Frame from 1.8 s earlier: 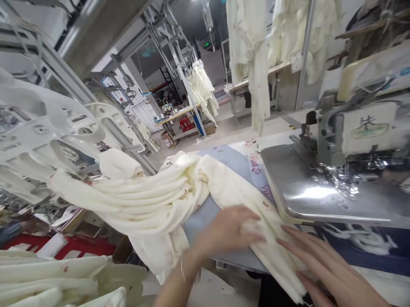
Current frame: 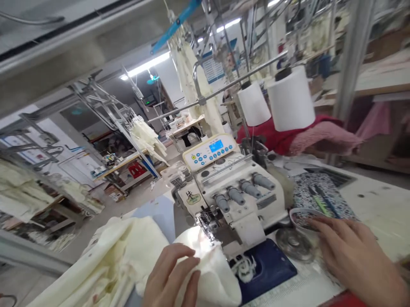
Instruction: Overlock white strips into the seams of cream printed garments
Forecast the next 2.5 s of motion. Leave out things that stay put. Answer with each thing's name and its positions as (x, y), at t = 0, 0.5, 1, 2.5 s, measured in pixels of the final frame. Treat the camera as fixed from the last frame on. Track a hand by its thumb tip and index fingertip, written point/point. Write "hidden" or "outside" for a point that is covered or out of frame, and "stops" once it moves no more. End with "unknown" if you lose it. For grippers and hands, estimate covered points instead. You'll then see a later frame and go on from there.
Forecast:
cream printed garment: (144, 256) (113, 284) (111, 286) (130, 275)
small white strip: (306, 218) (248, 287) (204, 250) (209, 254)
left hand: (188, 267)/(197, 264) (240, 299)/(245, 278) (197, 244)/(204, 246) (196, 233)/(188, 243)

